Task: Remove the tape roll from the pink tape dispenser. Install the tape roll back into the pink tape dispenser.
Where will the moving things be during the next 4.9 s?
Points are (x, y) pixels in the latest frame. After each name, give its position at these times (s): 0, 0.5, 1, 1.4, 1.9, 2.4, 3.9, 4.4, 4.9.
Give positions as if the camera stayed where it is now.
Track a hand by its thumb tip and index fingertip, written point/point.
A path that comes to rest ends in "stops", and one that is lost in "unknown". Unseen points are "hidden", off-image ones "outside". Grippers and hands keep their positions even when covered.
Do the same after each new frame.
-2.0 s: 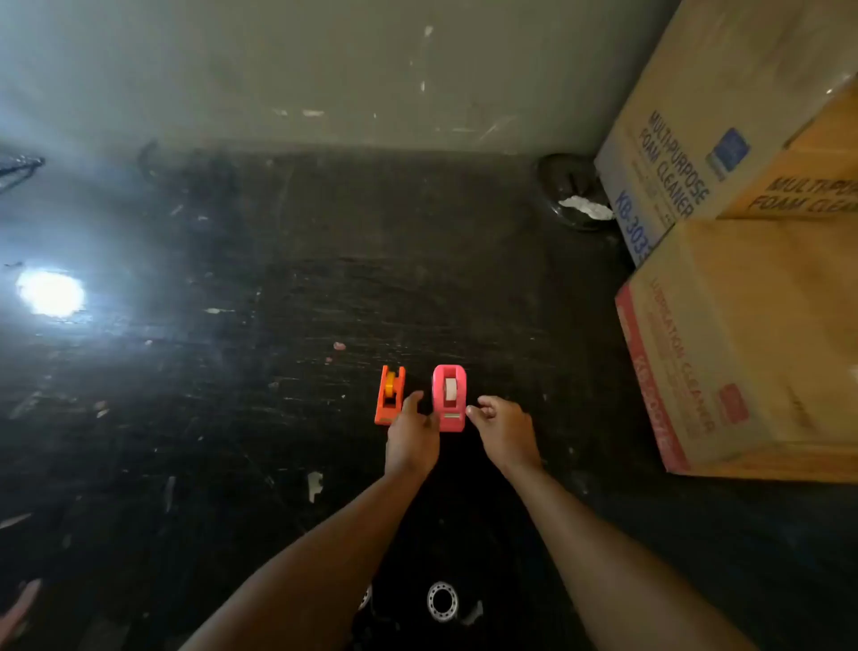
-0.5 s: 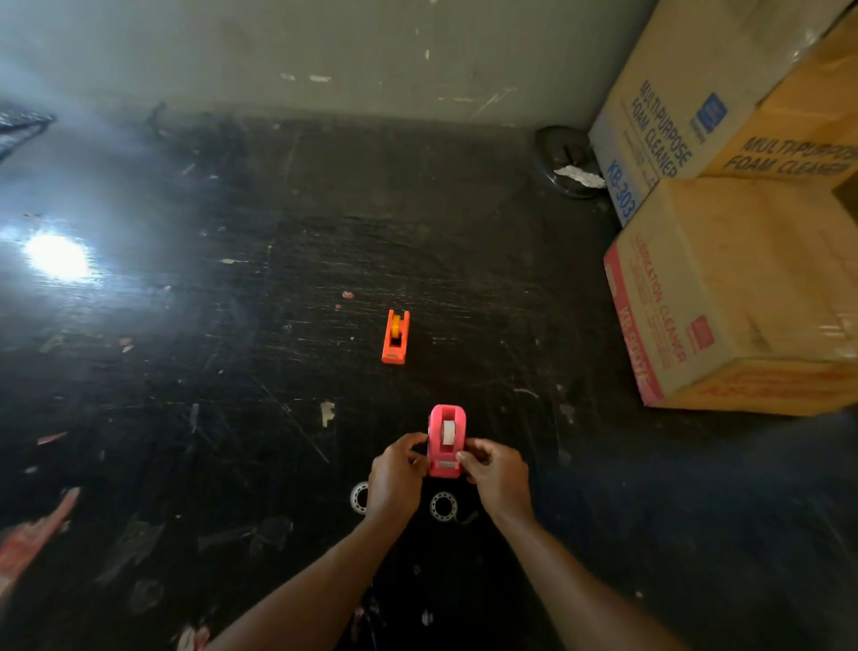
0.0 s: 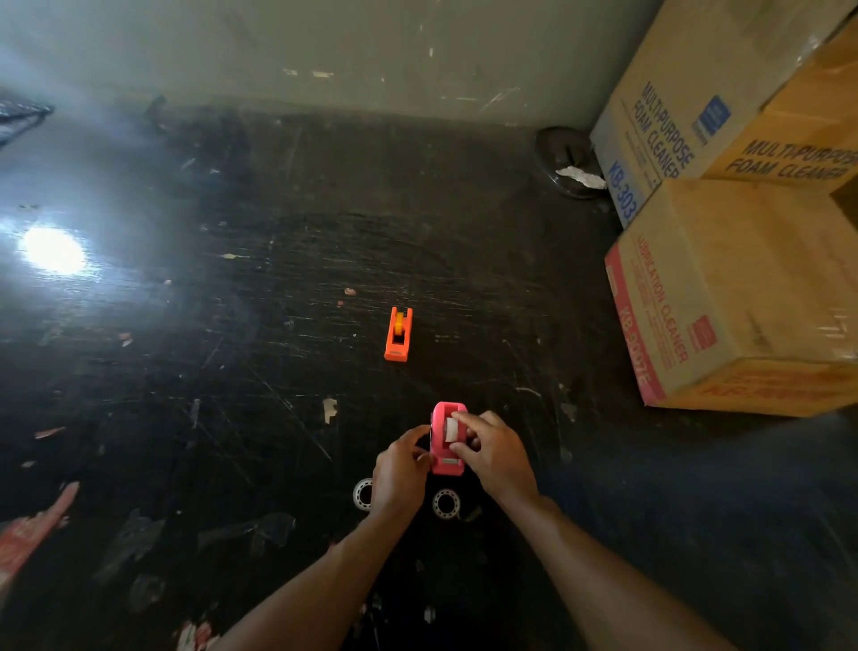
clear tape roll with white core: (452, 430) (452, 430) (456, 454) (458, 468) (502, 485) (505, 500) hidden hidden hidden
clear tape roll with white core: (446, 503) (446, 503) (446, 503) (446, 503) (446, 503) (446, 503) (454, 482) (455, 468) (455, 457)
small clear plastic spindle: hidden hidden (442, 454) (445, 465) (441, 480) (436, 487) (440, 484) (441, 469) (441, 458)
left hand: (426, 455)/(422, 420) (421, 450)/(419, 417) (439, 460)/(448, 450) (441, 469)/(446, 464) (430, 477)/(437, 474) (423, 486)/(430, 484) (436, 481)/(439, 474) (438, 468)/(444, 466) (440, 458)/(446, 454)
right hand: (454, 442)/(457, 407) (452, 436)/(452, 406) (459, 464)/(451, 441) (456, 480)/(450, 461) (497, 499)/(503, 474) (502, 513)/(515, 485) (445, 501)/(450, 468) (449, 483)/(450, 444) (446, 471)/(448, 433)

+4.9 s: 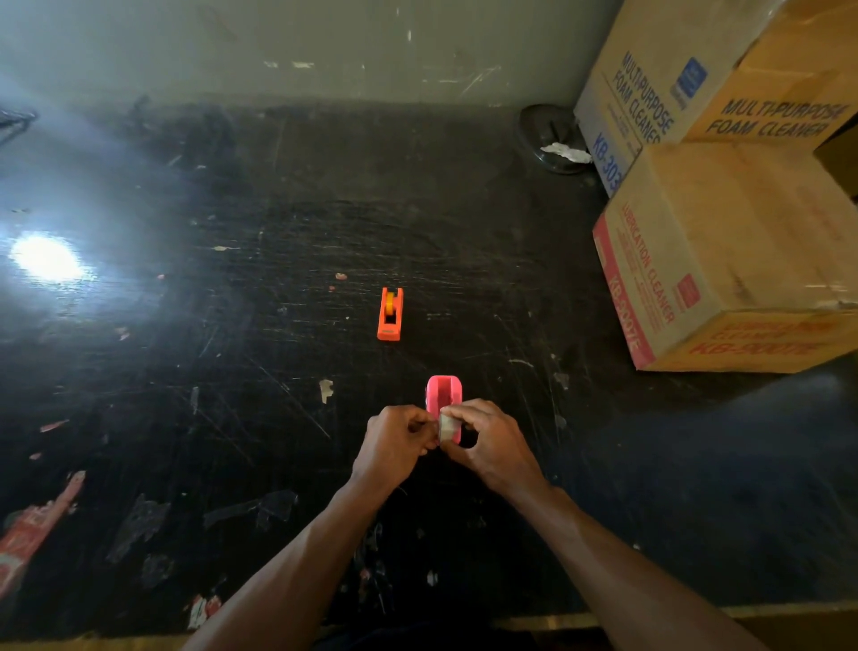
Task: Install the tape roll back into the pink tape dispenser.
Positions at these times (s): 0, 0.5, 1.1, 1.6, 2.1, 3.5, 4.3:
clear tape roll with white core: (449, 425) (447, 400) stops
small clear plastic spindle: (436, 427) (438, 402) hidden hidden hidden hidden hidden
left hand: (435, 427)/(440, 423) (436, 409)/(438, 401) (433, 397)/(436, 392) (433, 399)/(432, 394) (431, 402)/(435, 386) (424, 403)/(440, 380) (425, 403)/(439, 379)
right hand: (441, 439)/(442, 403) (440, 416)/(444, 402) (442, 405)/(441, 412) (446, 407)/(445, 401) (446, 392)/(447, 388) (457, 427)/(453, 414) (451, 445)/(451, 435)

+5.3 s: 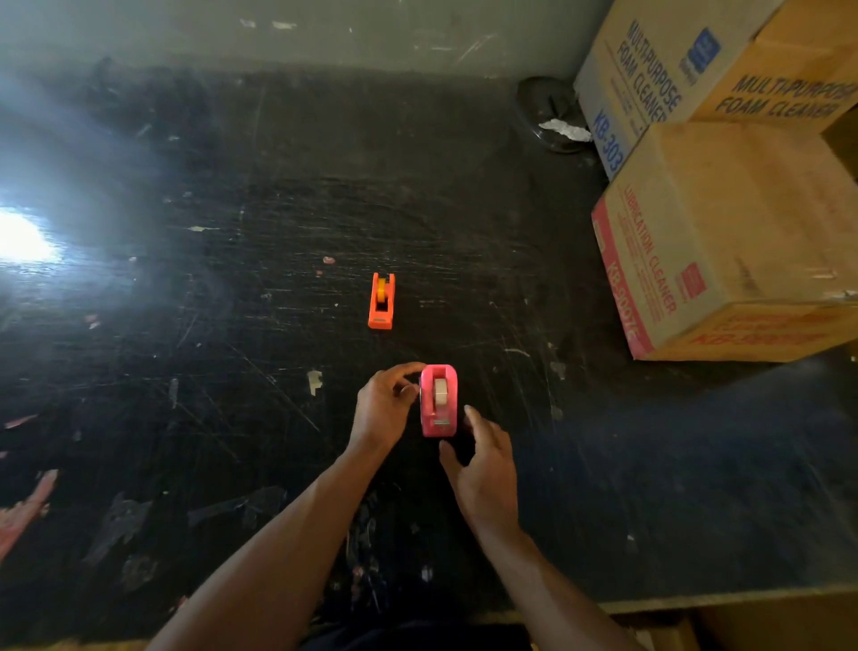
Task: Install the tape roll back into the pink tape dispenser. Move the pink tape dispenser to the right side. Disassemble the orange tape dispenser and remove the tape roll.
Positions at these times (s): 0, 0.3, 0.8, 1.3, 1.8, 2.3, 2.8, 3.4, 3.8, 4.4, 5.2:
pink tape dispenser: (438, 400) (439, 398) (443, 379) (446, 287) stops
orange tape dispenser main half: (386, 302) (386, 302) (386, 302) (386, 302) (386, 302) (387, 301) (396, 318) (413, 399) (433, 407) (430, 404) (447, 405)
orange tape dispenser side cover: (373, 301) (373, 301) (373, 301) (373, 301) (373, 301) (373, 300) (381, 317) (396, 397) (366, 394) (349, 385) (349, 385)
clear tape roll with white core: (440, 392) (440, 390) (448, 370) (448, 279) stops
yellow tape roll: (381, 290) (381, 290) (381, 290) (381, 290) (381, 290) (381, 288) (388, 305) (404, 384) (424, 394) (423, 390) (400, 394)
left hand: (410, 388)/(417, 361) (373, 365)/(362, 340) (369, 367)/(341, 336) (370, 367)/(341, 333) (370, 365)/(341, 332) (360, 288)/(356, 275) (379, 313)/(375, 291) (389, 395)/(388, 367) (368, 390)/(357, 364) (393, 399)/(388, 375) (403, 406)/(398, 373)
right hand: (444, 441)/(469, 403) (419, 431)/(464, 400) (421, 406)/(461, 387) (427, 309)/(464, 295) (429, 315)/(469, 309) (393, 299)/(403, 290) (396, 313)/(401, 304) (415, 398)/(413, 391) (433, 407)/(432, 396) (433, 402)/(431, 393) (448, 402)/(449, 392)

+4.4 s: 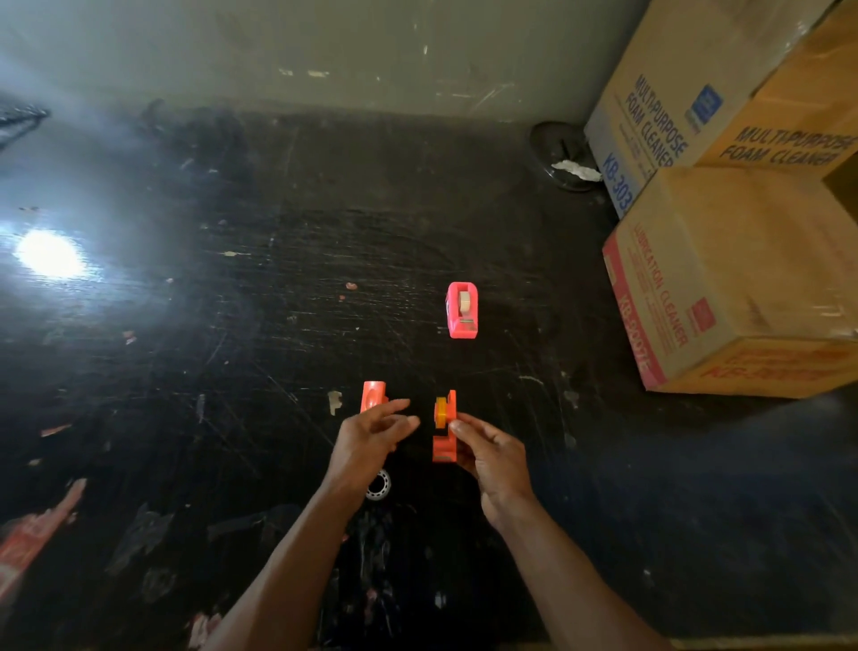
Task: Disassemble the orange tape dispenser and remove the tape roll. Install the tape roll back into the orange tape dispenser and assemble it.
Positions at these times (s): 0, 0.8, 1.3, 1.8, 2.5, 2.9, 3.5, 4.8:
orange tape dispenser main half: (448, 427) (463, 429) (465, 430) (465, 446) (464, 471) (466, 459) (459, 436) (451, 437)
clear tape roll with white core: (375, 485) (375, 485) (376, 484) (377, 483) (384, 473) (436, 439) (443, 415) (448, 417)
yellow tape roll: (441, 412) (419, 416) (410, 421) stops
left hand: (413, 420)/(408, 397) (421, 428)/(417, 396) (414, 427)/(409, 394) (388, 471)/(374, 430) (392, 486)/(383, 456) (437, 453)/(428, 424) (437, 425)/(440, 416) (391, 416)/(382, 395)
right hand: (451, 425)/(449, 415) (465, 425)/(466, 416) (468, 426)/(468, 416) (470, 443)/(469, 432) (466, 470)/(467, 459) (473, 458)/(468, 446) (464, 433)/(460, 421) (455, 430)/(454, 421)

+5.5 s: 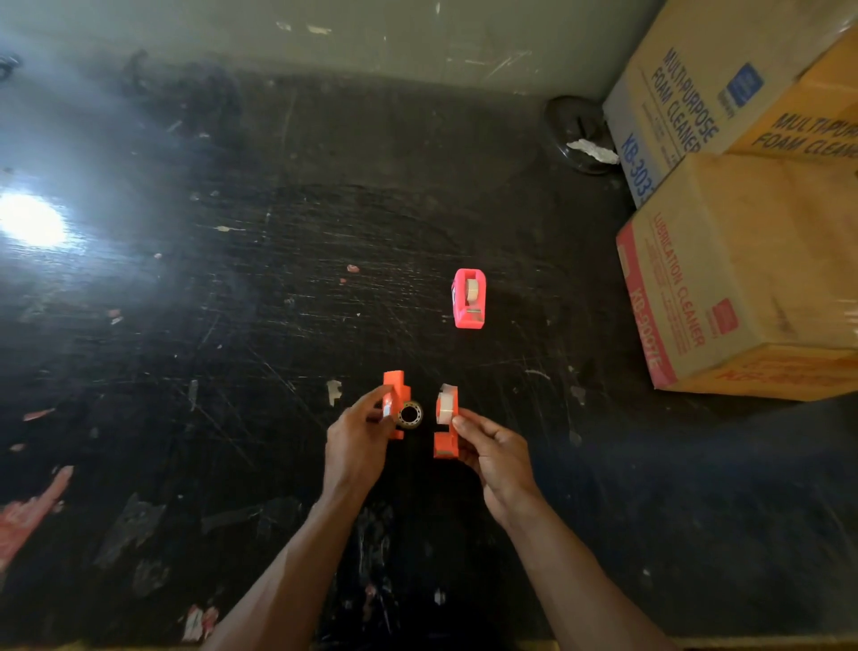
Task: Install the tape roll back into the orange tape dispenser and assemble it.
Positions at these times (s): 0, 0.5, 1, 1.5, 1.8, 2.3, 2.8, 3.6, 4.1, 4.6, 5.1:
orange tape dispenser main half: (449, 424) (459, 427) (466, 431) (464, 432) (459, 428) (455, 441) stops
orange tape dispenser side cover: (394, 404) (433, 419) (440, 421) (442, 424) (441, 423) (438, 436) (435, 448) stops
clear tape roll with white core: (445, 407) (456, 408) (464, 410) (459, 411) (455, 408) (450, 422) (444, 434) stops
left hand: (391, 414)/(385, 383) (427, 431)/(428, 396) (434, 437)/(433, 399) (435, 441)/(437, 403) (437, 438)/(437, 403) (433, 448)/(442, 420) (428, 462)/(428, 420) (436, 459)/(440, 411) (435, 447)/(440, 410) stops
right hand: (453, 421)/(454, 408) (464, 425)/(461, 414) (473, 427)/(467, 417) (470, 427)/(464, 416) (465, 425)/(458, 415) (462, 437)/(453, 428) (457, 447)/(458, 434) (447, 422)/(444, 417) (455, 426)/(451, 426) (460, 461)/(456, 453) (464, 491)/(456, 477)

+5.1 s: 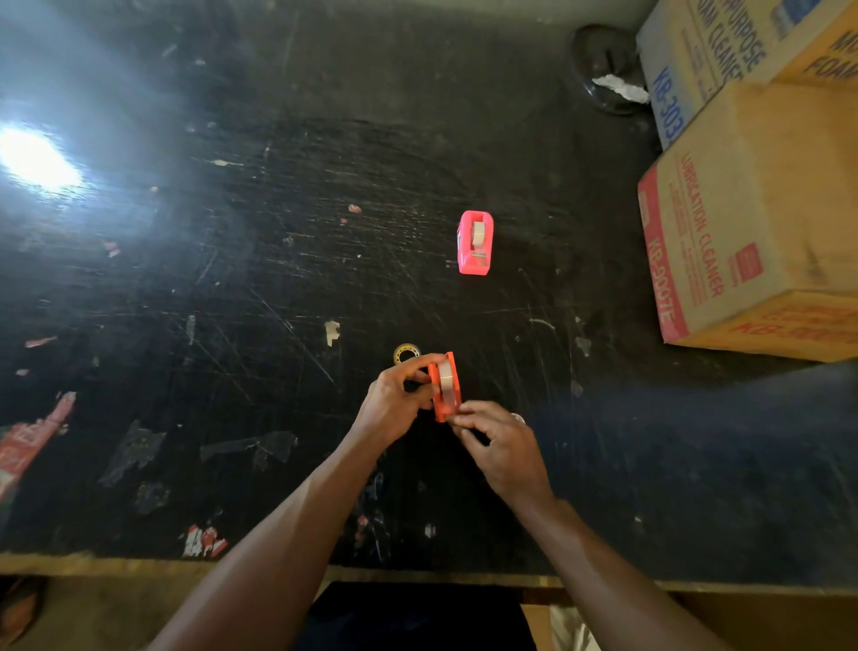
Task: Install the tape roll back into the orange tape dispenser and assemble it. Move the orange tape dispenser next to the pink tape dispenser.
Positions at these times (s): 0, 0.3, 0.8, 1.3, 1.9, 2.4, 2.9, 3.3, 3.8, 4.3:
orange tape dispenser main half: (450, 388) (450, 388) (450, 388) (448, 378) (439, 244) stops
orange tape dispenser side cover: (436, 389) (437, 389) (435, 389) (434, 378) (425, 243) stops
clear tape roll with white core: (516, 420) (516, 420) (516, 420) (516, 420) (516, 420) (516, 420) (516, 420) (516, 420) (516, 420) (493, 369)
clear tape roll with white core: (445, 376) (445, 377) (446, 376) (446, 366) (437, 234) stops
yellow tape roll: (406, 356) (406, 356) (406, 356) (406, 356) (406, 356) (406, 356) (406, 356) (406, 356) (406, 356) (414, 335)
left hand: (435, 387)/(443, 353) (434, 388)/(442, 355) (427, 372)/(426, 336) (372, 322)/(357, 289) (370, 328)/(358, 302) (370, 330)/(358, 304) (373, 337)/(356, 301) (417, 408)/(387, 361) (422, 410)/(383, 360) (421, 343)/(406, 311)
right hand: (459, 433)/(451, 419) (459, 446)/(453, 419) (442, 434)/(475, 389) (427, 405)/(459, 385) (417, 267)/(442, 260) (413, 256)/(445, 250) (430, 316)/(468, 298) (475, 434)/(513, 403) (502, 448)/(531, 415) (481, 378)/(494, 360)

